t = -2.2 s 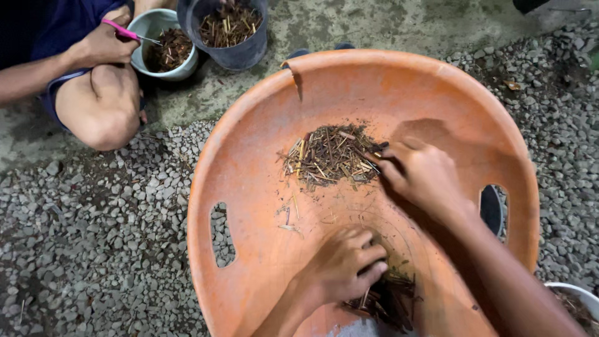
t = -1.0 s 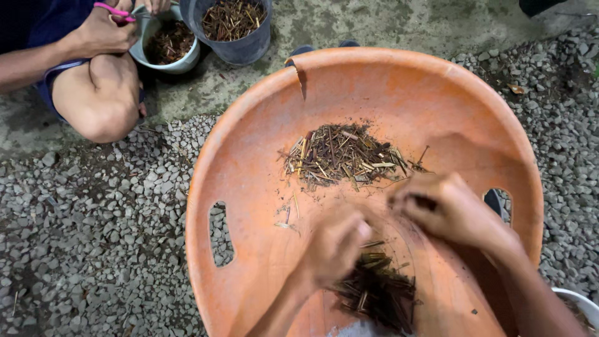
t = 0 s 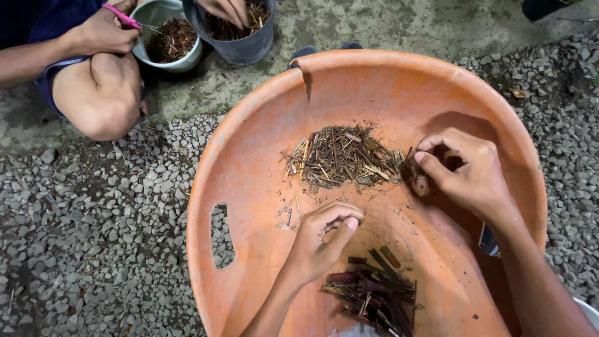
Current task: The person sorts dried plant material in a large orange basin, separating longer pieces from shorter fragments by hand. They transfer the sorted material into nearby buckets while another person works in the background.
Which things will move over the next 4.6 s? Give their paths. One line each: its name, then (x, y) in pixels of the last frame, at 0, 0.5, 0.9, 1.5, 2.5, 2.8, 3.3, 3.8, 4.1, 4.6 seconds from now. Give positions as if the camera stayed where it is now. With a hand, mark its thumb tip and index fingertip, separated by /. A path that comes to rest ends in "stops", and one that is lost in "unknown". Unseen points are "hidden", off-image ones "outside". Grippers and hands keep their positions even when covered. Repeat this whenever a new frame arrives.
left hand: (355, 223)/(359, 218) (352, 221)/(357, 217) (351, 222)/(356, 216) (350, 224)/(356, 218) (363, 236)/(375, 223) (364, 248)/(381, 243) (346, 221)/(357, 207) (339, 221)/(351, 216) (336, 217)/(346, 213) (361, 248)/(378, 245)
right hand: (420, 157)/(423, 148) (437, 145)/(439, 141) (450, 143)/(450, 138) (443, 160)/(448, 151) (394, 206)/(383, 201) (374, 160)/(381, 149) (391, 185)/(387, 180) (390, 157)/(392, 149) (404, 168)/(402, 159) (368, 176)/(371, 166)

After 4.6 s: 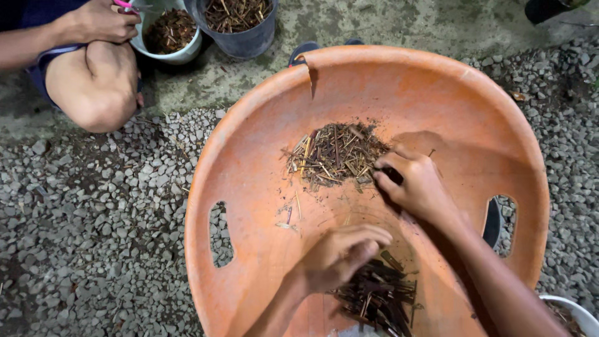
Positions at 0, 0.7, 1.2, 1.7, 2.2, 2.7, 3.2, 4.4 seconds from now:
left hand: (372, 247)/(388, 245) (358, 231)/(369, 224) (351, 217)/(363, 208) (349, 214)/(366, 213) (368, 240)/(382, 239) (379, 245)/(380, 247) (353, 223)/(364, 221) (336, 209)/(344, 206)
right hand: (379, 174)/(382, 164) (394, 173)/(396, 164) (412, 218)/(401, 210) (399, 182)/(396, 174) (374, 184)/(374, 179) (382, 190)/(376, 181) (367, 172)/(370, 168) (375, 182)/(376, 177)

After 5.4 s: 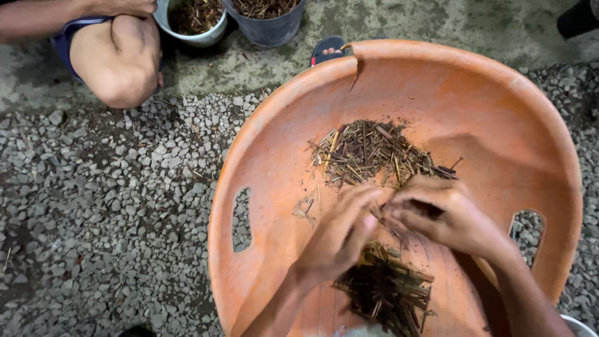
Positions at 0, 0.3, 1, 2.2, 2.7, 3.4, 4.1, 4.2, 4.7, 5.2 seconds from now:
left hand: (367, 218)/(375, 202) (388, 245)/(405, 242) (387, 243)/(397, 246) (344, 211)/(355, 217) (328, 205)/(340, 206) (313, 204)/(329, 206) (350, 213)/(359, 203) (370, 229)/(389, 221) (358, 220)/(374, 214) (382, 241)/(392, 249)
right hand: (400, 215)/(393, 203) (391, 181)/(388, 173) (379, 173)/(375, 162) (369, 160)/(375, 151) (371, 194)/(366, 186) (386, 231)/(382, 216) (386, 210)/(385, 208) (394, 170)/(394, 168) (401, 151)/(411, 145) (391, 171)/(385, 158)

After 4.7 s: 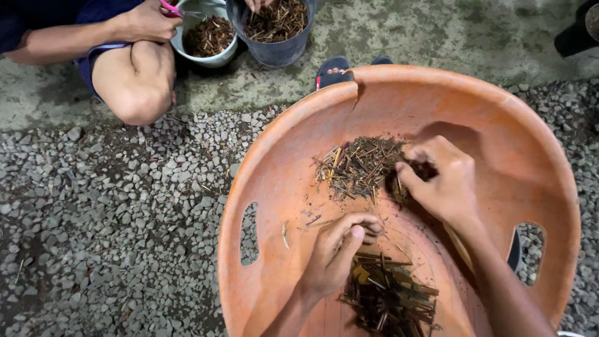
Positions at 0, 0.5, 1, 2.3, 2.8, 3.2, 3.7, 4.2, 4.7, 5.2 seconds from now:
left hand: (360, 229)/(376, 223) (384, 250)/(395, 257) (359, 222)/(373, 227) (374, 239)/(384, 233) (386, 252)/(392, 252) (386, 253)/(392, 249) (373, 230)/(385, 226) (387, 254)/(396, 248) (385, 252)/(392, 245) (379, 248)/(391, 242)
right hand: (401, 162)/(411, 156) (393, 181)/(386, 169) (398, 172)/(398, 160) (407, 236)/(395, 226) (334, 173)/(334, 159) (328, 171)/(329, 161) (400, 251)/(394, 243) (344, 166)/(336, 157) (352, 165)/(351, 157) (356, 170)/(354, 162)

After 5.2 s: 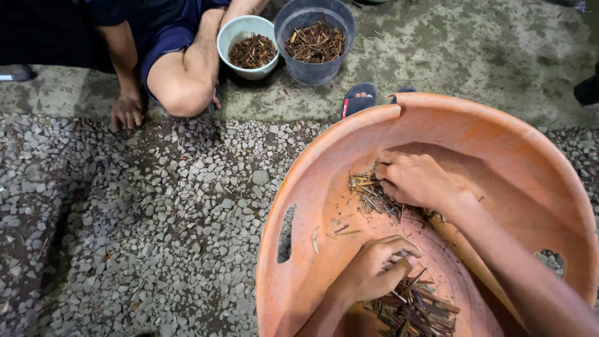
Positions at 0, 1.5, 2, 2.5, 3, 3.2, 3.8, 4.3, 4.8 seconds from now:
left hand: (407, 262)/(418, 257) (418, 271)/(430, 269) (418, 273)/(428, 268) (412, 259)/(424, 257) (416, 269)/(430, 270) (413, 261)/(428, 261) (409, 251)/(424, 254) (404, 245)/(418, 247) (427, 277)/(434, 281)
right hand: (387, 185)/(386, 177) (394, 194)/(392, 185) (393, 185)/(393, 178) (422, 188)/(419, 191) (400, 190)/(407, 180) (410, 181)/(413, 172) (392, 180)/(385, 171) (438, 217)/(438, 214) (426, 205)/(424, 193)

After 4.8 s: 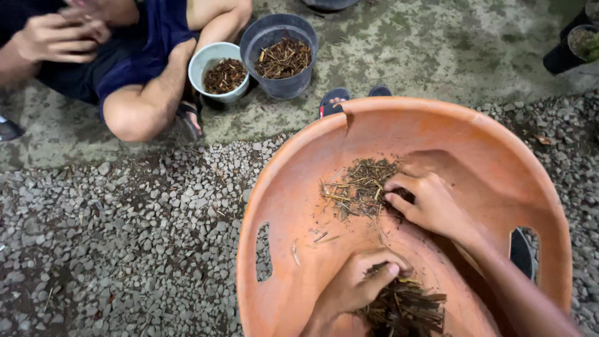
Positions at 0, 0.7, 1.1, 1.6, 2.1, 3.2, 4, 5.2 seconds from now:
bunch of short dried plant fragments: (365, 187) (415, 173) (415, 178) (415, 178) (392, 177) outside outside outside
left hand: (396, 268)/(406, 271) (424, 293)/(425, 290) (422, 295)/(424, 291) (419, 288)/(426, 285) (426, 291)/(428, 286) (402, 280)/(409, 276) (387, 286)/(394, 281) (356, 267)/(359, 265)
right hand: (390, 197)/(387, 186) (359, 223)/(352, 197) (325, 230)/(327, 225) (471, 201)/(477, 181) (374, 205)/(374, 171) outside outside (483, 262)/(482, 234)

